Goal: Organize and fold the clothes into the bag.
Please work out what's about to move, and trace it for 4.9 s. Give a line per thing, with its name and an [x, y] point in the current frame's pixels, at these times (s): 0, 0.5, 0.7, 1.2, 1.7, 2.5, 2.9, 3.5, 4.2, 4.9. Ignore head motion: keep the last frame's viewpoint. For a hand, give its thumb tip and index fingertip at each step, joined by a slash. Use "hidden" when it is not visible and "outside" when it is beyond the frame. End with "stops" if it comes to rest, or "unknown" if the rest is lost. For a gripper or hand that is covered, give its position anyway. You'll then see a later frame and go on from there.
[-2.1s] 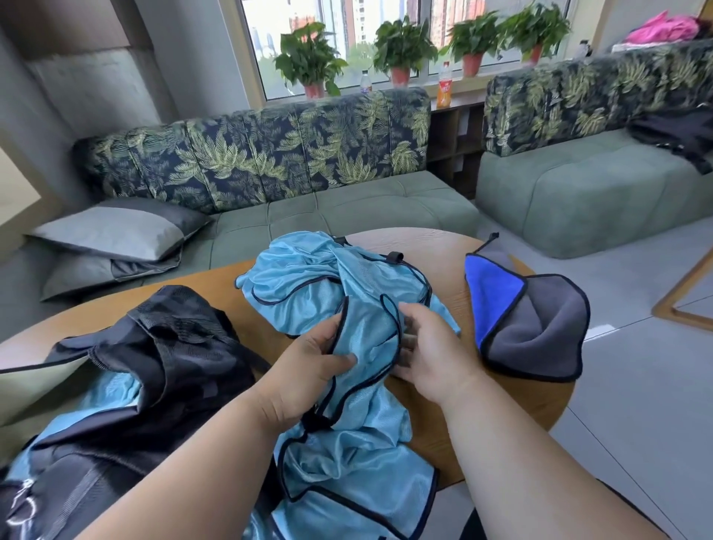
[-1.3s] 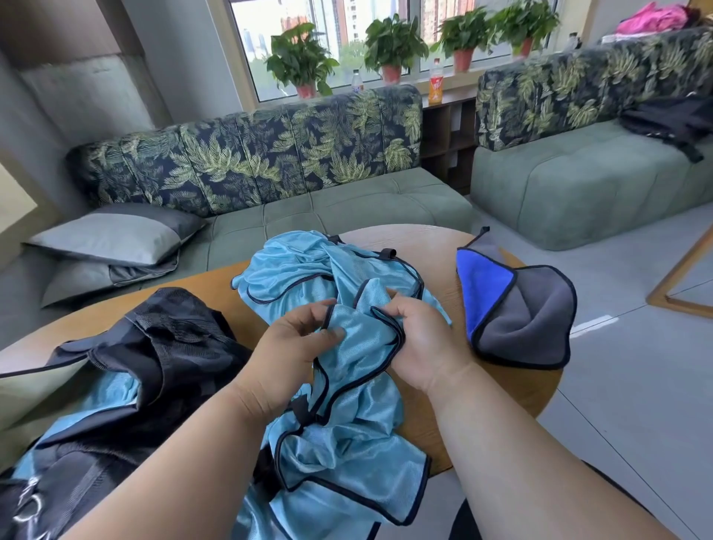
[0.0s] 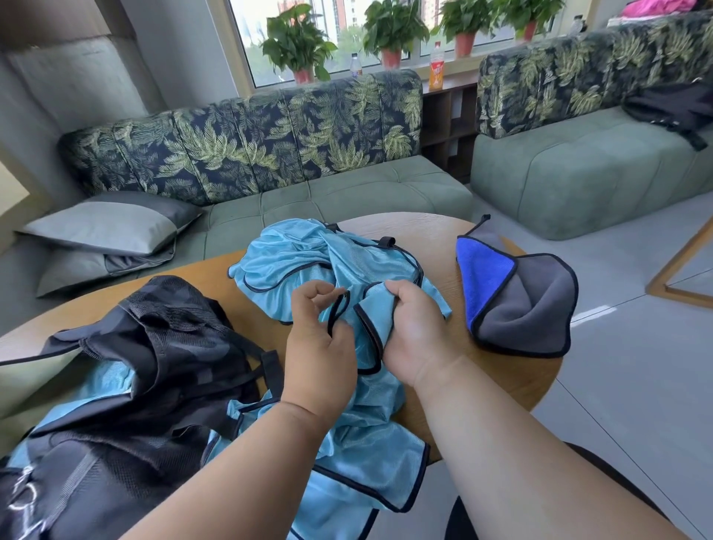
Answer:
light blue sports vest with black trim: [368, 401] [367, 404] [370, 403] [355, 392] [348, 392] stops
left hand: [336, 323]/[337, 295] [333, 325]/[354, 306] [360, 304]/[360, 295] [321, 277]/[325, 288] [305, 277]/[301, 282] [300, 285]/[297, 282] [294, 282]/[290, 282] [302, 286]/[296, 283] [310, 294]/[307, 287] [297, 293]/[286, 272]
right hand: [378, 285]/[350, 292] [385, 287]/[346, 296] [387, 287]/[347, 296] [377, 273]/[345, 274] [349, 298]/[340, 290] [339, 303]/[348, 268] [351, 322]/[337, 286] [355, 280]/[338, 291] [357, 291]/[343, 267] [354, 294]/[350, 280]

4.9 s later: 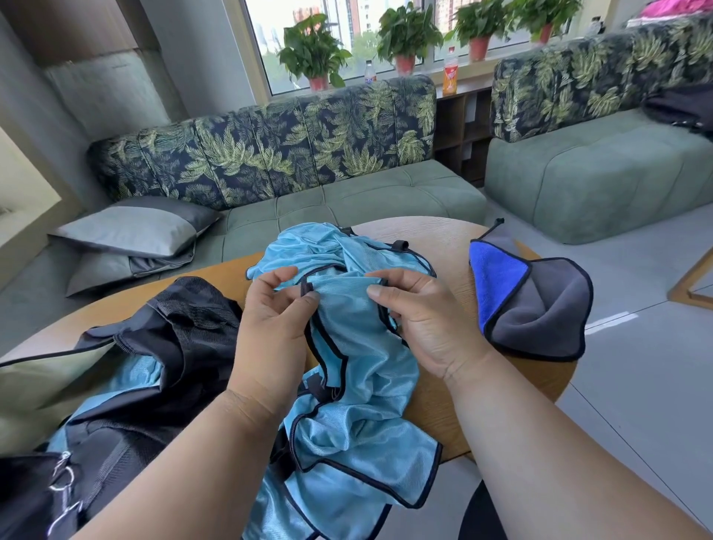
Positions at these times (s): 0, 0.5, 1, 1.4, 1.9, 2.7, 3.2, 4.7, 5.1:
light blue sports vest with black trim: [362, 392] [356, 384] [332, 378] [318, 395] [313, 388] [196, 200] outside outside [290, 518]
left hand: [315, 294]/[304, 274] [293, 280]/[291, 272] [242, 254]/[254, 245] [201, 254]/[207, 240] [180, 263]/[189, 243] outside unknown
right hand: [368, 295]/[365, 281] [368, 298]/[372, 269] [354, 334]/[349, 323] [332, 367]/[325, 362] [335, 374]/[364, 372] unknown

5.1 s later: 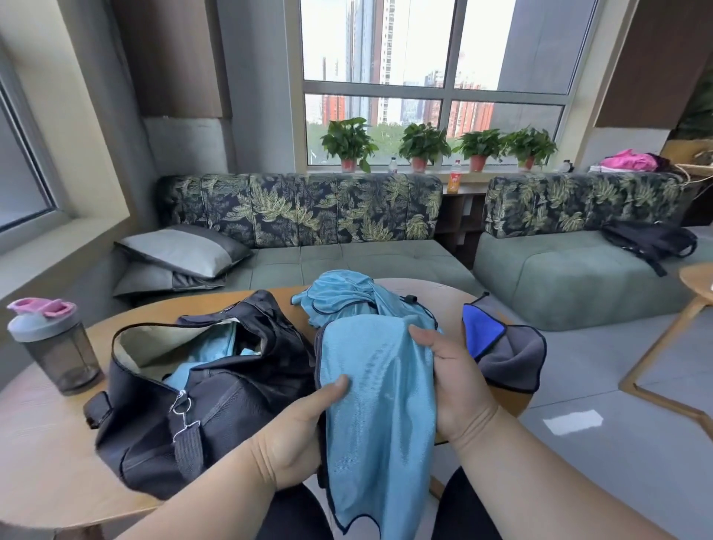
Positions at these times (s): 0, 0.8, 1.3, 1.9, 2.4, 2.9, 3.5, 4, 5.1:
light blue sports vest with black trim: [375, 406] [372, 423] [368, 433] [389, 439] [403, 322] [383, 364] [383, 407] [389, 412] [397, 391]
left hand: [353, 379]/[373, 387] [326, 371]/[338, 384] [311, 376]/[302, 384] [333, 399]/[338, 366] [355, 255]/[346, 264] [329, 403]/[334, 391] [316, 469]/[322, 454] [327, 435]/[335, 424] [371, 401]/[363, 374]
right hand: [398, 331]/[371, 335] [410, 371]/[392, 357] [405, 373]/[399, 355] [424, 372]/[414, 361] [444, 256]/[455, 269] [430, 390]/[435, 398] [433, 440]/[438, 448] [453, 424]/[456, 437] [421, 410]/[449, 422]

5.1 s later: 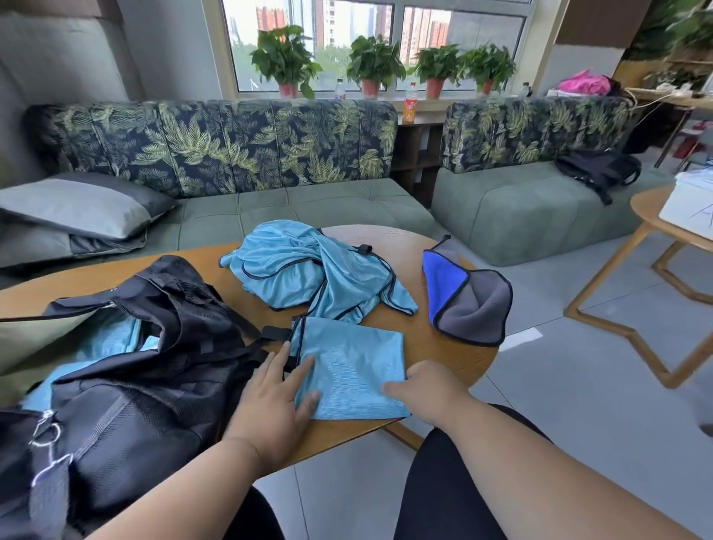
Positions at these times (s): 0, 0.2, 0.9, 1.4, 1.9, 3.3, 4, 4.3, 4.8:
light blue sports vest with black trim: [351, 367] [350, 366] [354, 349] [348, 336] [352, 326] [311, 416] [306, 414] [305, 410] [312, 423]
left hand: [318, 387]/[309, 349] [316, 384]/[306, 346] [328, 411]/[312, 365] [321, 380]/[314, 337] [329, 382]/[305, 337] [243, 531]/[280, 475] [260, 461]/[258, 470] [256, 455]/[252, 467] [254, 408]/[248, 440]
right hand: [380, 385]/[412, 397] [387, 378]/[386, 383] [395, 334]/[385, 315] [375, 318]/[367, 299] [388, 286]/[387, 273] [369, 495]/[328, 437] [360, 480]/[327, 428] [360, 465]/[335, 439] [346, 398]/[341, 404]

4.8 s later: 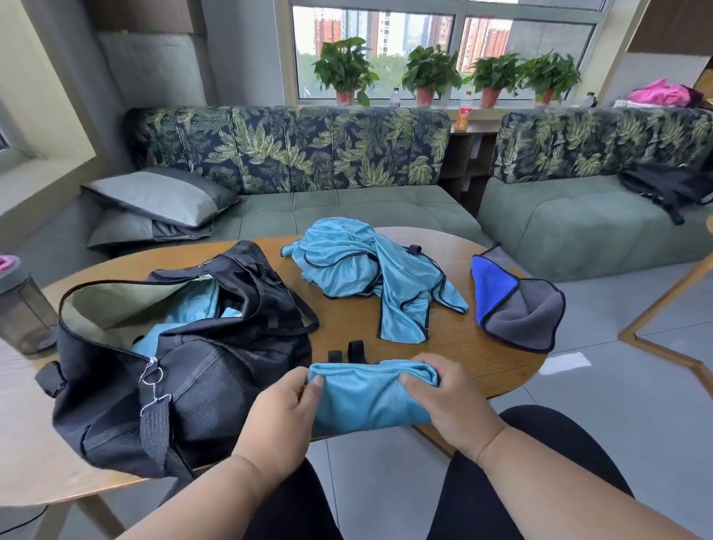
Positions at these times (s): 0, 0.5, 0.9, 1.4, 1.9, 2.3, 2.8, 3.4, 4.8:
light blue sports vest with black trim: [368, 395] [367, 401] [369, 402] [365, 413] [340, 406] [285, 418] [214, 384] [154, 358] [216, 286]
black duffel bag: [178, 356] [178, 356] [178, 356] [178, 356] [178, 356] [178, 356] [178, 356] [178, 356] [213, 311]
left hand: [318, 375]/[311, 402] [321, 379]/[314, 385] [337, 370]/[311, 358] [345, 372]/[339, 369] [339, 368]/[335, 346] [283, 357]/[277, 327] [166, 316]/[145, 257] [138, 325]/[173, 328] [242, 267]/[246, 271]
right hand: [400, 377]/[395, 381] [391, 376]/[395, 365] [393, 381]/[394, 355] [388, 400]/[394, 399] [352, 429]/[351, 335] [293, 416]/[296, 368] [238, 375]/[236, 351] [210, 306]/[227, 317] [227, 247]/[241, 261]

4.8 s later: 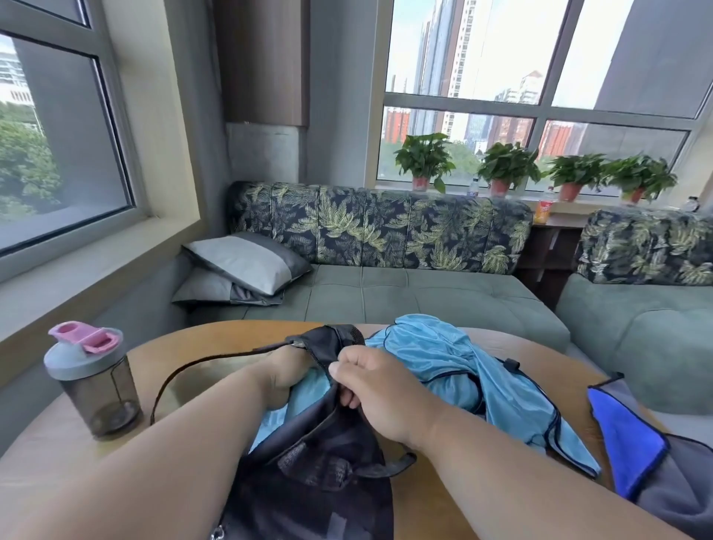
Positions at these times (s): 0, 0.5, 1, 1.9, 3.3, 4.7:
light blue sports vest with black trim: [303, 397] [309, 423] [295, 445] [301, 451] [301, 451] hidden
light blue sports vest with black trim: [507, 395] [507, 395] [507, 395] [507, 413] [466, 416] outside
black duffel bag: [306, 445] [324, 451] [329, 473] [325, 492] stops
left hand: [333, 377]/[334, 378] [330, 358]/[345, 384] [332, 409]/[334, 400] [456, 427]/[457, 433] [397, 429]/[411, 434] [355, 378]/[378, 390]
right hand: [334, 367]/[348, 389] [336, 389]/[358, 410] [347, 394]/[363, 422] [529, 500]/[542, 493] [570, 497]/[598, 520] outside

